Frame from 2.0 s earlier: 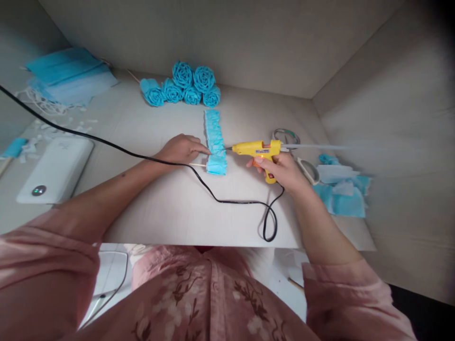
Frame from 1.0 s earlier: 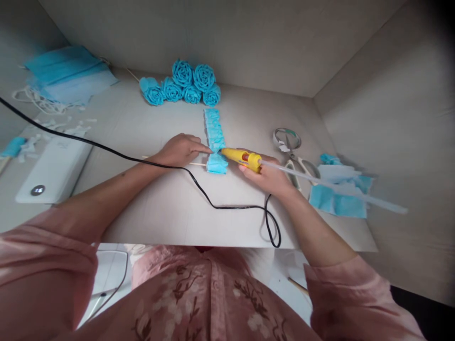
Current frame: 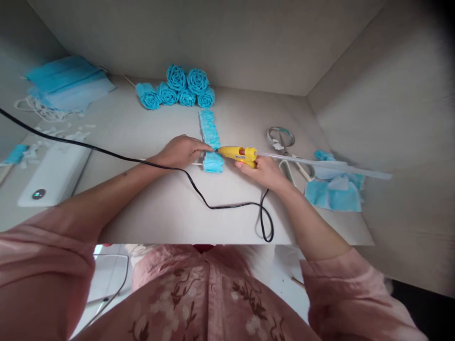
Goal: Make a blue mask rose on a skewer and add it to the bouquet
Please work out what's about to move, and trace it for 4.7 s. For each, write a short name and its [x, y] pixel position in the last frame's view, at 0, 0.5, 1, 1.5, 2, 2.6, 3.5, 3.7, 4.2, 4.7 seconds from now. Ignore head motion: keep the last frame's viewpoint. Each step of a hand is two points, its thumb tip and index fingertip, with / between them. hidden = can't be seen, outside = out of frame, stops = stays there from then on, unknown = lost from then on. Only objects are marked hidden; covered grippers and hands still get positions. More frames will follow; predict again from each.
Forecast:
yellow hot glue gun: [242, 155] [248, 150] [257, 146] [257, 146] [258, 145] [260, 143] [282, 128] [278, 123] [261, 123] [261, 123]
ruffled blue mask strip on a skewer: [211, 146] [211, 145] [211, 145] [211, 144] [209, 143] [209, 142] [208, 139] stops
left hand: [198, 151]/[213, 151] [201, 152]/[212, 153] [199, 151]/[212, 152] [197, 150]/[211, 150] [204, 146]/[205, 145] [202, 138]/[204, 148] [198, 136]/[194, 144] [197, 134]/[187, 145] [196, 139]/[201, 141] [200, 135]/[197, 133]
right hand: [235, 164]/[239, 168] [239, 157]/[239, 165] [245, 151]/[244, 159] [246, 152]/[245, 160] [246, 151]/[247, 159] [247, 147]/[246, 158] [287, 116]/[270, 133] [271, 124]/[271, 125] [250, 143]/[248, 132] [202, 142]/[200, 136]

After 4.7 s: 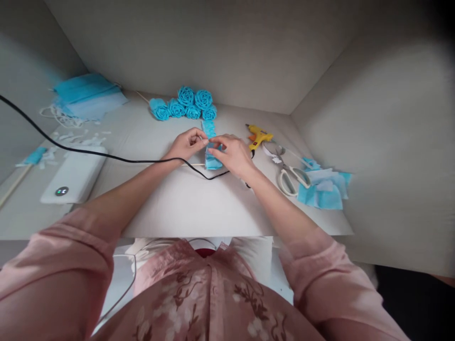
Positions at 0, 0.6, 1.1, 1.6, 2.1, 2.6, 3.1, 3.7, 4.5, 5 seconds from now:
left hand: [207, 142]/[205, 141] [192, 143]/[198, 146] [198, 145]/[200, 150] [217, 141]/[211, 158] [214, 148]/[208, 152] stops
right hand: [209, 149]/[207, 143] [236, 133]/[232, 124] [217, 149]/[216, 137] [219, 153]/[218, 140] [231, 144]/[226, 139] [224, 151]/[223, 153] [221, 153]/[222, 153] [221, 154]/[222, 154] [222, 150]/[222, 155] [226, 148]/[227, 148]

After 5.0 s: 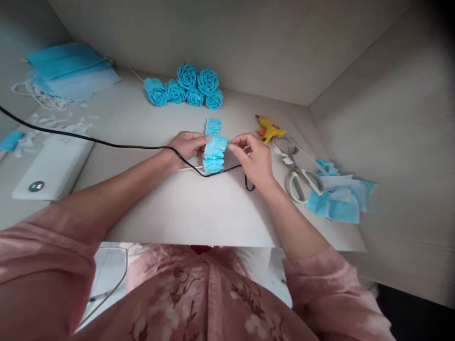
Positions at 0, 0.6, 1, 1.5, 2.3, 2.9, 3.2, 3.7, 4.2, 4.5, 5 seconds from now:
right hand: [229, 144]/[231, 144] [230, 145]/[230, 147] [233, 151]/[225, 142] [228, 149]/[226, 137] [223, 151]/[223, 128] [229, 147]/[229, 123] [223, 152]/[222, 127] [226, 151]/[226, 121] [221, 151]/[215, 129] [223, 147]/[213, 123] [228, 148]/[212, 126]

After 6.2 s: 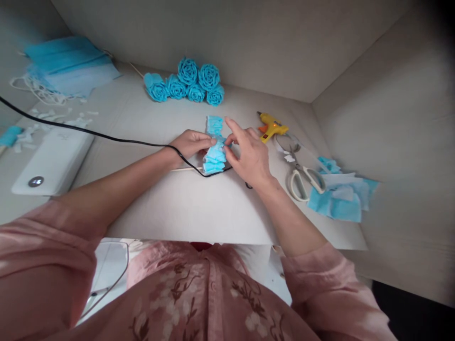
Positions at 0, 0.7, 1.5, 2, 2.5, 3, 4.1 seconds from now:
left hand: [223, 143]/[209, 152] [219, 139]/[208, 146] [217, 138]/[209, 147] [220, 142]/[211, 149] [218, 140]/[210, 146] [221, 142]/[211, 145] [213, 124]/[203, 141]
right hand: [223, 145]/[221, 118] [225, 145]/[215, 120] [227, 140]/[230, 119] [223, 148]/[230, 118] [234, 143]/[234, 124] [227, 145]/[230, 124] [238, 137]/[243, 118]

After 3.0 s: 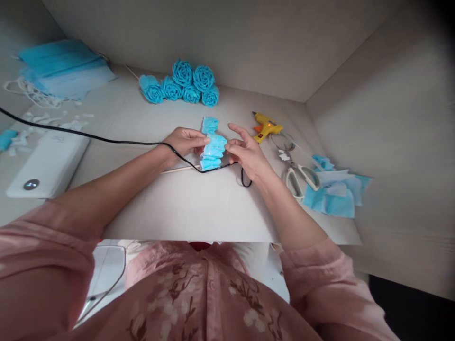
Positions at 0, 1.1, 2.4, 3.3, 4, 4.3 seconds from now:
yellow hot glue gun: [267, 126] [267, 126] [267, 126] [255, 129] [250, 127] [258, 119]
ruffled blue mask strip on a skewer: [213, 146] [214, 146] [212, 152] [184, 128] [188, 130] [197, 133]
left hand: [216, 142]/[207, 145] [208, 124]/[198, 141] [220, 130]/[214, 136] [52, 112]/[39, 99] [139, 156]/[147, 148] [153, 152]/[161, 154]
right hand: [222, 145]/[225, 125] [233, 137]/[237, 118] [229, 128]/[219, 147] [268, 129]/[266, 127] [238, 126]/[245, 130] [251, 125]/[250, 125]

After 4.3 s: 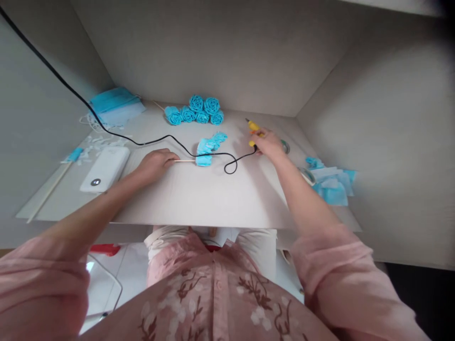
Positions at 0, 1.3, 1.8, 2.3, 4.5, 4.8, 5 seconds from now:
yellow hot glue gun: [256, 132] [326, 134] [278, 134] [280, 136] [272, 142] stops
ruffled blue mask strip on a skewer: [208, 146] [219, 159] [218, 159] [217, 159] [225, 160] stops
left hand: [175, 160]/[180, 163] [206, 132]/[208, 135] unknown
right hand: [251, 137]/[251, 137] [297, 143]/[289, 139] [265, 137]/[260, 138] [268, 139]/[262, 139] [272, 145]/[249, 152] stops

